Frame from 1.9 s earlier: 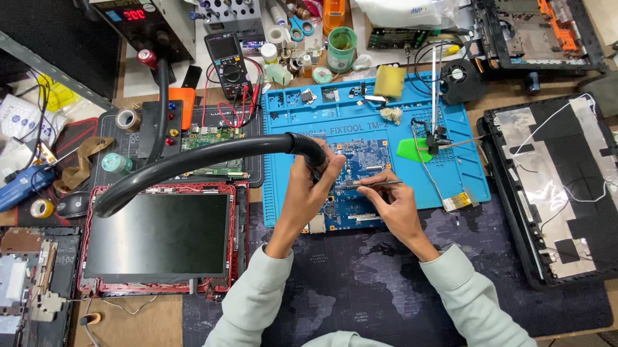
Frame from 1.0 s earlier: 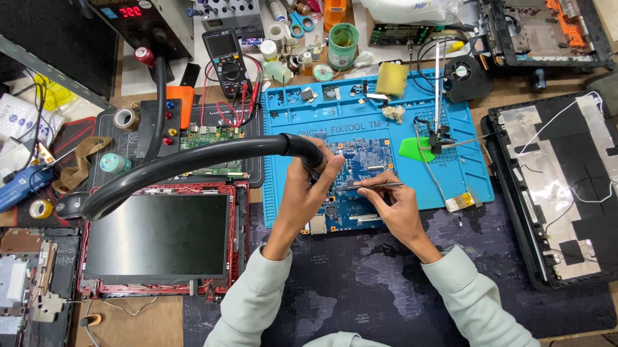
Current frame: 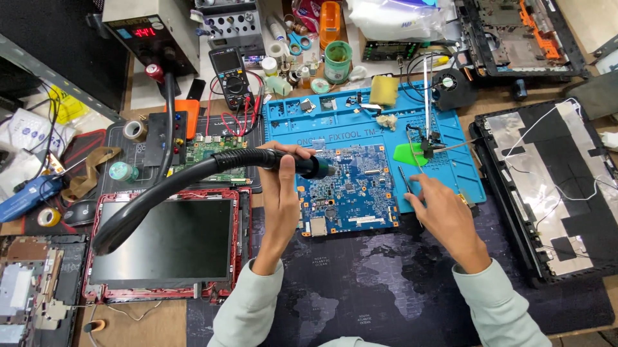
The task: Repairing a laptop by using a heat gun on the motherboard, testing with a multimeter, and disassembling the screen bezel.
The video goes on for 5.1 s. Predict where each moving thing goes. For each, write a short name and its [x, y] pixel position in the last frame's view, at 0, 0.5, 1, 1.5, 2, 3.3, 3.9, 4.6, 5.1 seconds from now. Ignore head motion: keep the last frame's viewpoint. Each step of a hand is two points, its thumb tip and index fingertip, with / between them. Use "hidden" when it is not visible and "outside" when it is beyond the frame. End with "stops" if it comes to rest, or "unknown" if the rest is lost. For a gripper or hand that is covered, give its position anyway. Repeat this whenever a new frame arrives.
black hot air gun with hose: [285, 161] [306, 156] [246, 142] [175, 135] [58, 106] [101, 40] [99, 31] stops
left hand: [283, 157]/[291, 152] [309, 171]/[300, 150] [253, 211]/[215, 171] [121, 170]/[101, 148] [15, 149]/outside [115, 63]/[112, 73] [212, 116]/[175, 90] [321, 154]/[316, 137] [303, 136]/[305, 124]
right hand: [411, 194]/[412, 179] [303, 198]/[288, 185] [235, 149]/[226, 143] [149, 175]/[151, 158] [138, 256]/[128, 251] [197, 225]/[179, 205] [231, 228]/[218, 211] [409, 197]/[412, 186] [417, 199]/[410, 193]

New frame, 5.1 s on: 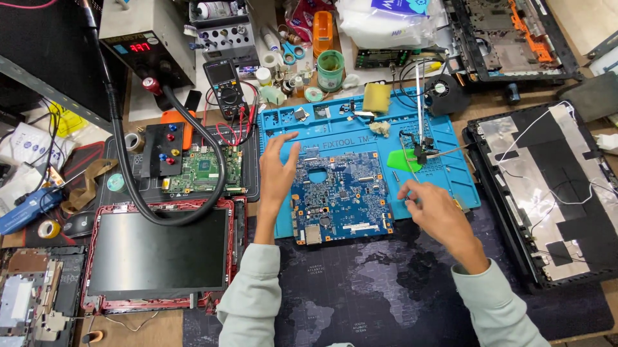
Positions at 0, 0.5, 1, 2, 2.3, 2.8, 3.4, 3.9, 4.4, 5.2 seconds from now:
metal tweezers: [405, 195] [371, 161] [252, 51] [233, 32] [235, 34] hidden hidden hidden hidden hidden
off-white cotton wad: [379, 128] [379, 128] [379, 128] hidden hidden hidden hidden [372, 127] [338, 185] [322, 193]
left hand: [295, 143]/[297, 132] [249, 104]/[254, 93] [217, 103]/[223, 92] [213, 102]/[221, 93] [212, 104]/[219, 94] [218, 101]/[225, 92] [268, 98]/[274, 92] [292, 152]/[295, 145] [279, 164]/[286, 155] [282, 166]/[287, 153]
right hand: [410, 204]/[403, 198] [370, 159]/[363, 146] [246, 57]/[246, 47] [227, 35]/[224, 27] [232, 38]/[228, 29] [241, 43]/[222, 17] [330, 116]/[325, 109] [374, 131]/[374, 128] [343, 187]/[336, 175] [326, 198]/[323, 199]

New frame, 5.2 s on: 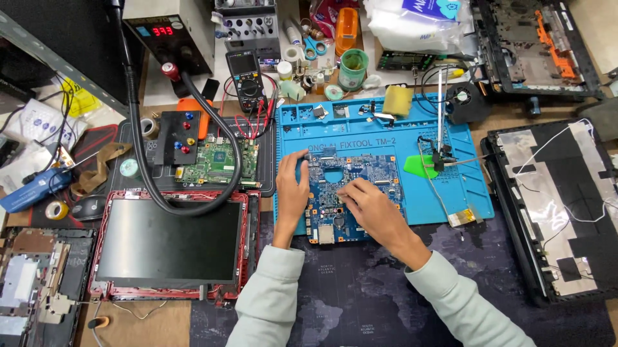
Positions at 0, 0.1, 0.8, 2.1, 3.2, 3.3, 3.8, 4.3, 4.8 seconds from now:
off-white cotton wad: [341, 193] [341, 187] [343, 197] [363, 185] [334, 204] [339, 193] [334, 198] [340, 195] [334, 209]
right hand: [345, 198]/[342, 199] [345, 190]/[344, 191] [348, 197]/[345, 199] [366, 188]/[360, 184] [336, 207]/[335, 206] [346, 196]/[342, 196] [340, 198]/[337, 200] [346, 195]/[344, 196] [338, 208]/[339, 211]

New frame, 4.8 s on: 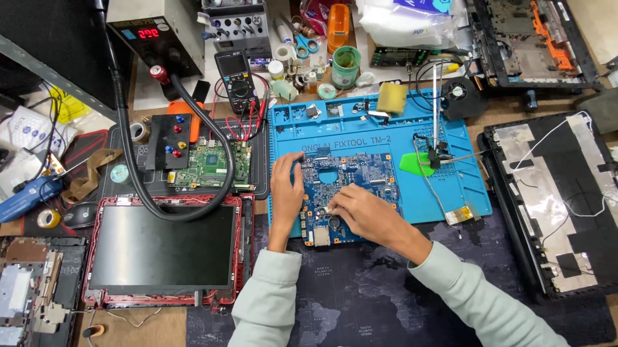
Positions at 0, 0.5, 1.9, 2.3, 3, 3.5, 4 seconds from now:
off-white cotton wad: [328, 209] [337, 189] [337, 204] [330, 197] [355, 191] [351, 185] [350, 187]
right hand: [333, 209]/[334, 211] [341, 189]/[342, 189] [339, 205]/[341, 208] [333, 197]/[333, 199] [360, 193]/[343, 183] [354, 186]/[346, 180] [355, 185]/[347, 184]

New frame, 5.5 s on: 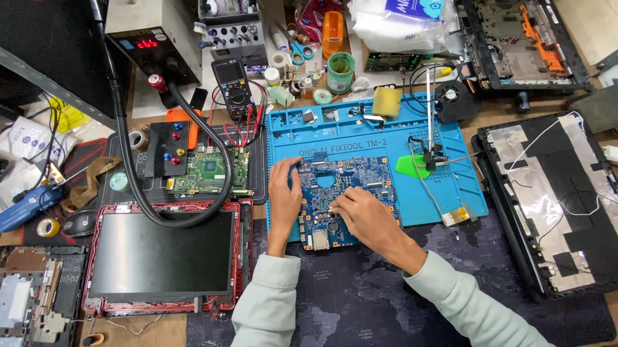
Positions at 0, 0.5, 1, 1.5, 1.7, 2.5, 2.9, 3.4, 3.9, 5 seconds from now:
off-white cotton wad: [332, 210] [325, 202] [325, 202] [325, 201] [330, 210] [326, 193] [332, 196] [327, 205] [323, 206] [374, 185]
right hand: [336, 207]/[336, 210] [326, 202]/[327, 201] [329, 202]/[330, 204] [328, 201]/[330, 203] [334, 211]/[336, 214] [331, 193]/[331, 195] [336, 195]/[336, 196] [331, 204]/[329, 205] [325, 207]/[326, 208] [379, 184]/[375, 182]

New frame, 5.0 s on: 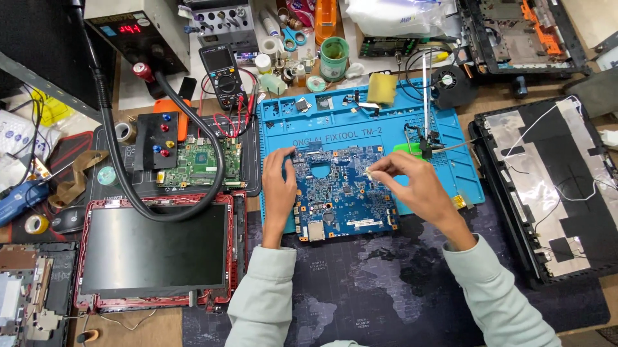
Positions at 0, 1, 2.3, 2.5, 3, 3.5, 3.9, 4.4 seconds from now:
off-white cotton wad: [370, 173] [355, 160] [330, 163] [340, 164] [307, 166] [335, 155] [399, 118] [404, 102]
right hand: [375, 172]/[371, 170] [356, 159]/[356, 160] [332, 163]/[333, 164] [342, 163]/[341, 163] [309, 166]/[309, 168] [342, 156]/[337, 153] [405, 123]/[400, 110] [406, 99]/[405, 98]

